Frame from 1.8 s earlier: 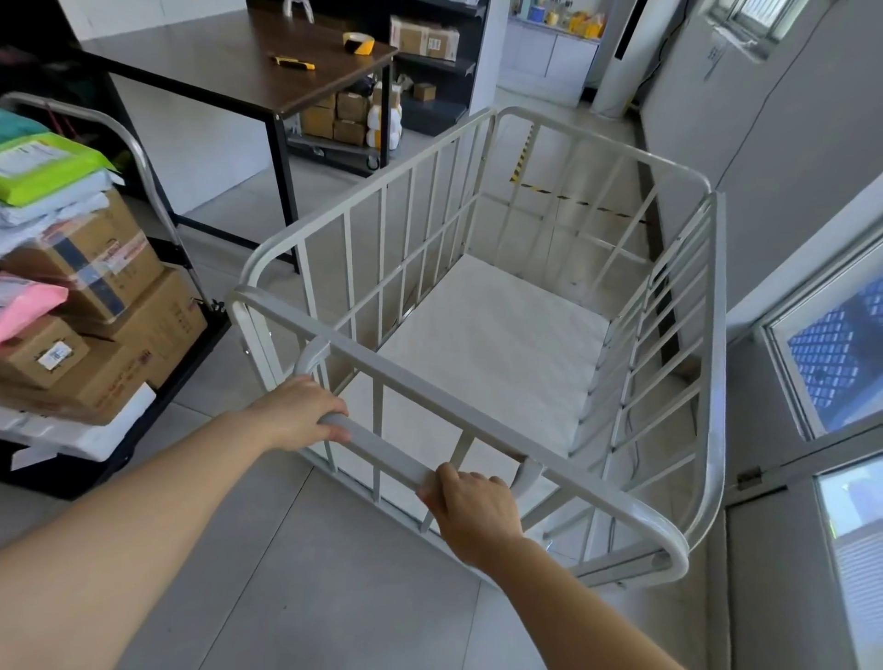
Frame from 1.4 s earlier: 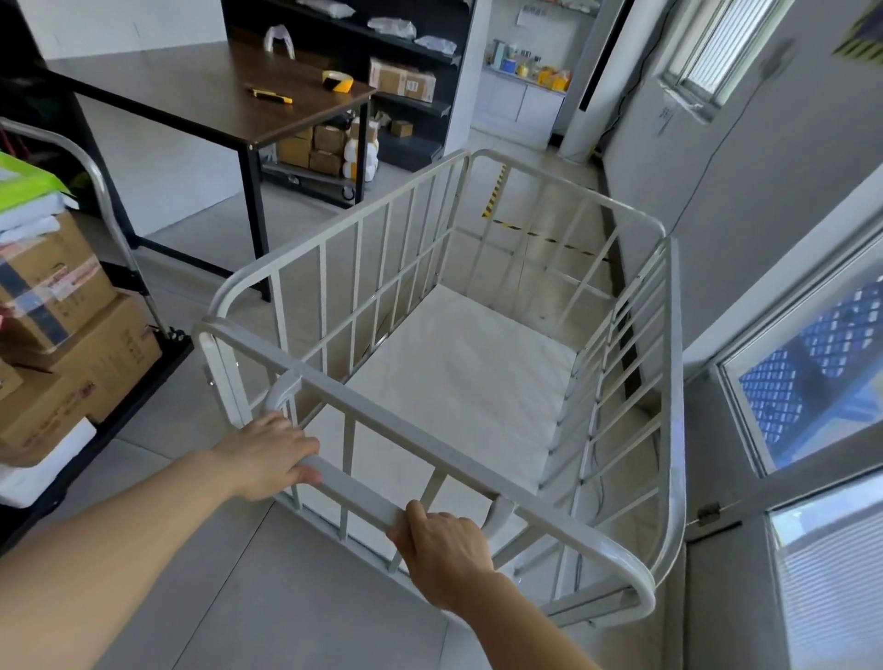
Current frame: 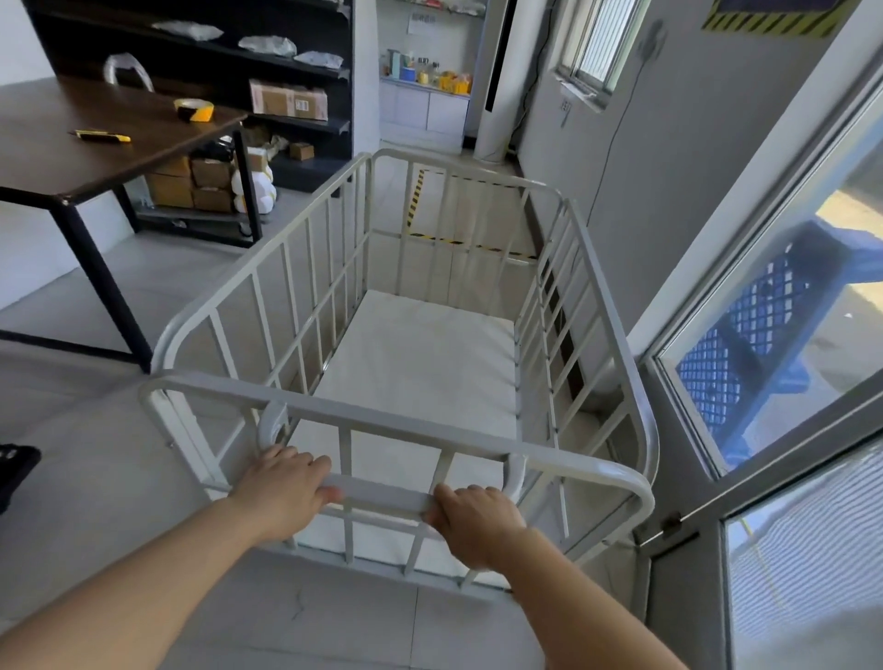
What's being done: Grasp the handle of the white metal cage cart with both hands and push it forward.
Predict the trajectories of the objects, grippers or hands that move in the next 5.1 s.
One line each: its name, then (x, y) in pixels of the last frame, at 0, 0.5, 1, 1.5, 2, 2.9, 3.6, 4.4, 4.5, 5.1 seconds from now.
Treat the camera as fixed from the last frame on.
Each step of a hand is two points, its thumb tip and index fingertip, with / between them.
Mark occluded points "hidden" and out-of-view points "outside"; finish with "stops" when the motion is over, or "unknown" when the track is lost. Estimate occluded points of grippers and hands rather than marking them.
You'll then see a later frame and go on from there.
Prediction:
white metal cage cart: (421, 359) (435, 326) (429, 276) (430, 239) (445, 210) (457, 175) (463, 155) (469, 134) (467, 133) (458, 122)
left hand: (341, 483)/(320, 482) (379, 415)/(357, 416) (389, 347)/(369, 349) (392, 293)/(377, 298) (407, 256)/(392, 259) (435, 208)/(422, 213) (443, 184)/(431, 188) (450, 158)/(441, 163) (450, 156)/(441, 160) (440, 142)/(432, 146)
right hand: (428, 505)/(444, 499) (453, 433)/(467, 435) (448, 363)/(460, 367) (443, 309)/(454, 316) (451, 267)/(461, 276) (470, 219)/(477, 227) (474, 193)/(480, 200) (476, 166)/(481, 174) (475, 163)/(481, 171) (462, 147)/(468, 155)

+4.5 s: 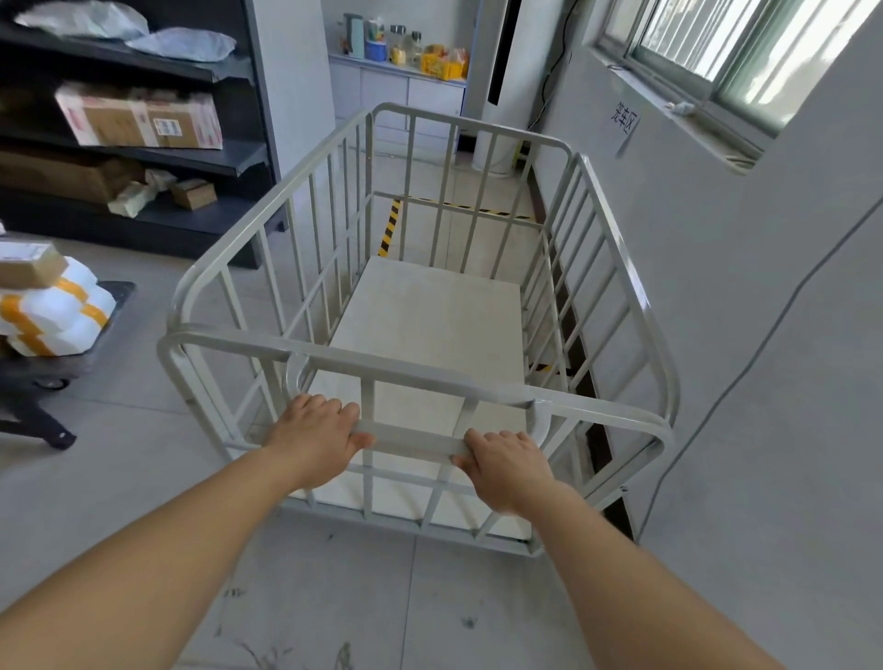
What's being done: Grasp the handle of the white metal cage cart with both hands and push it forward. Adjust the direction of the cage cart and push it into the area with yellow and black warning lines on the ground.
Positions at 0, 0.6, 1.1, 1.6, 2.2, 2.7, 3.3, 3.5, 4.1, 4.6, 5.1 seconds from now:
white metal cage cart: (430, 329) (412, 249) (418, 216) (427, 188) (429, 157) (431, 142) (443, 133) (443, 129) (447, 117) (465, 116) (495, 132)
left hand: (371, 427)/(348, 424) (360, 318)/(343, 317) (365, 271)/(350, 273) (376, 237)/(362, 240) (391, 199)/(378, 202) (394, 177)/(383, 180) (397, 162)/(386, 165) (396, 158)/(386, 161) (399, 146)/(388, 149) (482, 137)/(478, 143) (521, 164)/(504, 170)
right hand: (454, 449)/(473, 452) (423, 335)/(440, 345) (419, 284)/(434, 294) (424, 246)/(438, 257) (431, 208)/(442, 218) (431, 184)/(442, 195) (432, 166)/(441, 177) (432, 162)/(440, 174) (427, 152)/(437, 165) (500, 140)/(503, 149) (539, 159)/(536, 163)

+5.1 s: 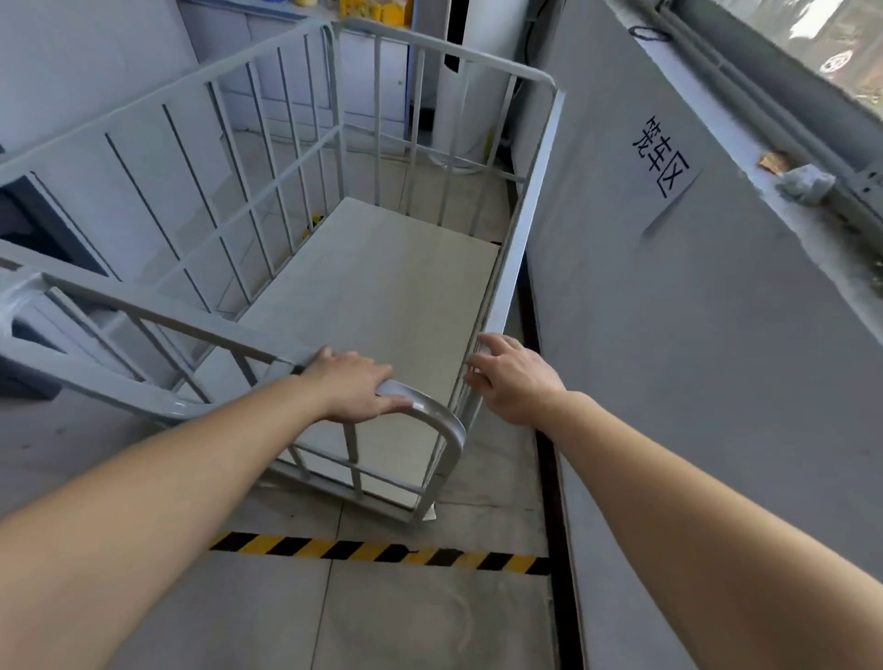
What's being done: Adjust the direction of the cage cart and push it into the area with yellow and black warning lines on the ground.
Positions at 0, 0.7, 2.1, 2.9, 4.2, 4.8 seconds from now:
white metal cage cart: (352, 297) (383, 310) (350, 308) (353, 310) (346, 300) (351, 294)
left hand: (413, 400)/(382, 386) (428, 410)/(383, 402) (358, 409)/(323, 405) (375, 405)/(341, 394) (364, 397)/(333, 385) (366, 397)/(335, 390)
right hand: (465, 370)/(463, 356) (466, 379)/(460, 354) (419, 376)/(425, 363) (435, 372)/(439, 362) (424, 366)/(429, 355) (425, 365)/(430, 355)

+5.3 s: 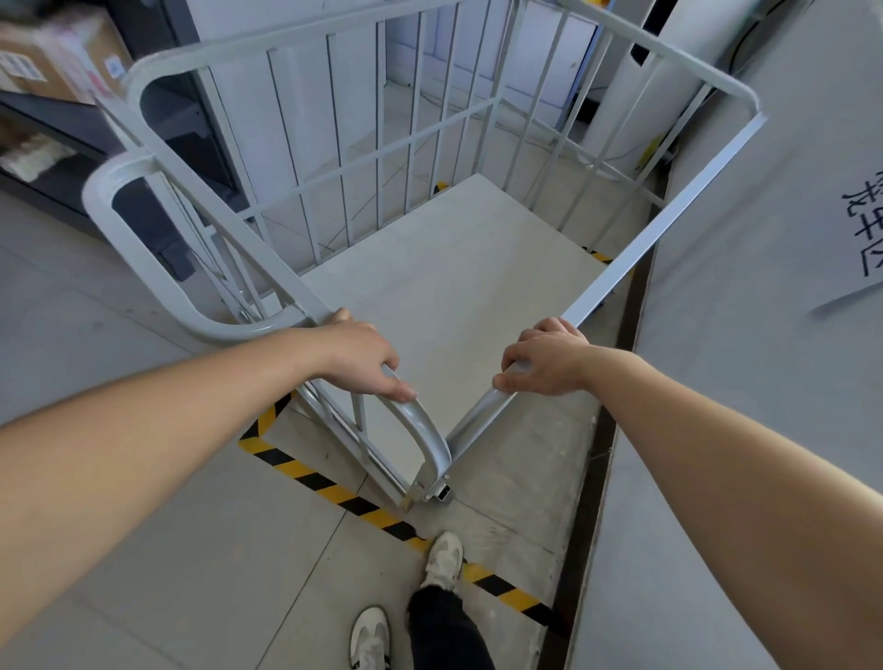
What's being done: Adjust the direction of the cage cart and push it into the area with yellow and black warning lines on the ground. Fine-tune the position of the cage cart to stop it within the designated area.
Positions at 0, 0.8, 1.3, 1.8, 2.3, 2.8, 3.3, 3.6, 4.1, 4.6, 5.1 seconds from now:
white metal cage cart: (439, 280) (428, 259) (329, 212) (281, 174) (251, 124) (205, 81) (212, 90) (199, 90) (192, 80) (183, 86) (186, 89)
left hand: (419, 388)/(394, 365) (372, 347)/(365, 312) (202, 239)/(232, 207) (139, 164)/(168, 141) (123, 110)/(152, 108) (113, 88)/(142, 103) (141, 92)/(161, 105) (142, 97)/(159, 108) (134, 118)/(147, 124) (134, 118)/(152, 129) (135, 121)/(154, 131)
right hand: (490, 376)/(500, 369) (410, 343)/(422, 342) (242, 231)/(277, 254) (179, 168)/(213, 192) (140, 111)/(161, 139) (120, 94)/(118, 116) (117, 88)/(135, 129) (109, 91)/(119, 123) (104, 113)/(101, 134) (114, 120)/(119, 152) (118, 123)/(127, 161)

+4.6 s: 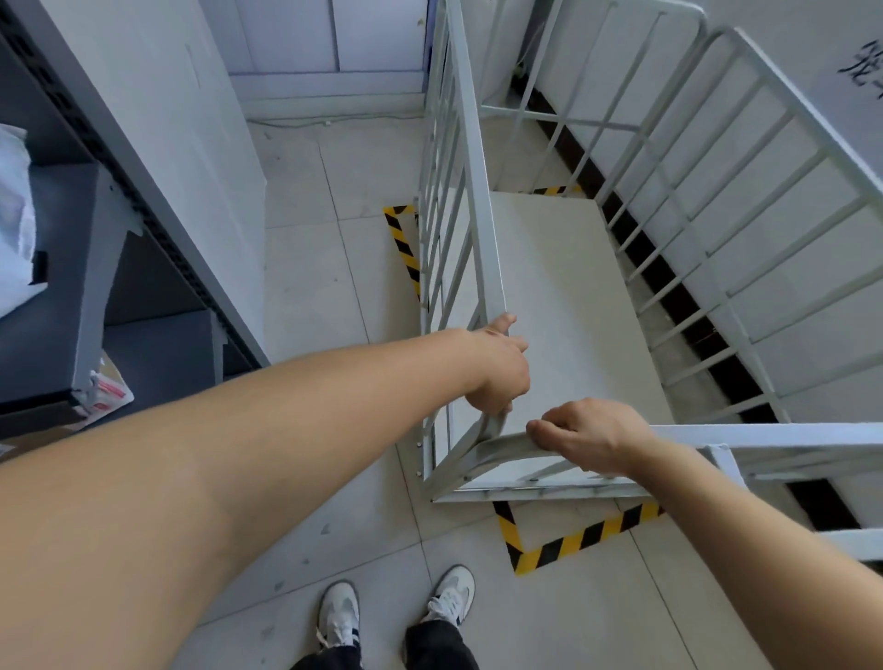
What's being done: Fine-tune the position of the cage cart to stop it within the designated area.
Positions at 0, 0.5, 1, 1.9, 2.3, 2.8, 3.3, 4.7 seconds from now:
white metal cage cart: (573, 318) (570, 319) (573, 321) (567, 327) (572, 325) (576, 316) (579, 319) (607, 320)
left hand: (505, 395)/(489, 388) (508, 397)/(489, 389) (512, 399)/(489, 393) (513, 399)/(492, 391) (522, 406)/(499, 400) stops
right hand: (526, 417)/(558, 444) (524, 416)/(552, 444) (524, 417)/(559, 443) (526, 416)/(563, 446) (535, 426)/(578, 453) stops

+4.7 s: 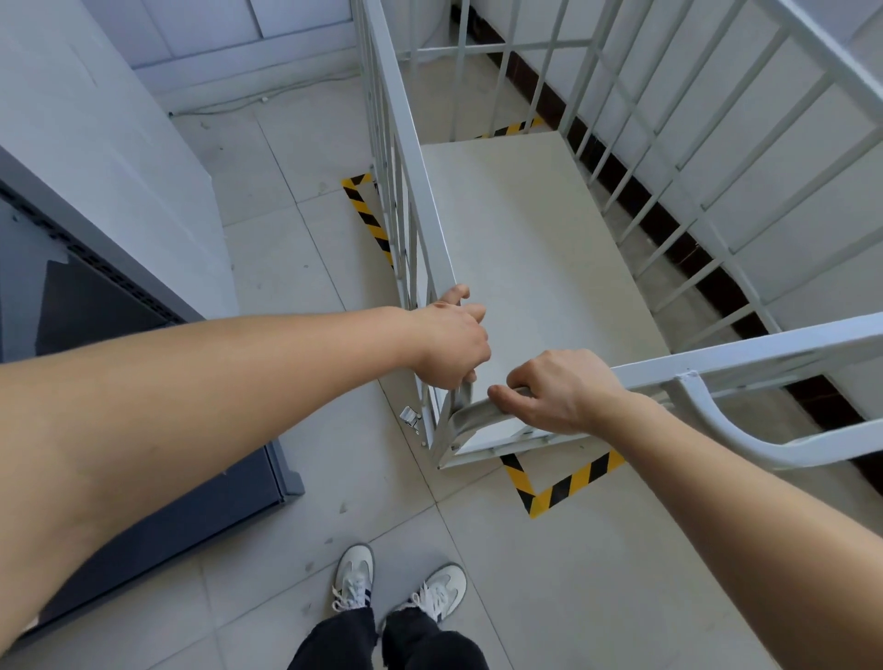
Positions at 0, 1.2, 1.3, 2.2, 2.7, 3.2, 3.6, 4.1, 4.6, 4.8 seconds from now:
white metal cage cart: (549, 263) (554, 267) (551, 264) (541, 244) (537, 241) (539, 247) (537, 246) (541, 246) (539, 237) (537, 245)

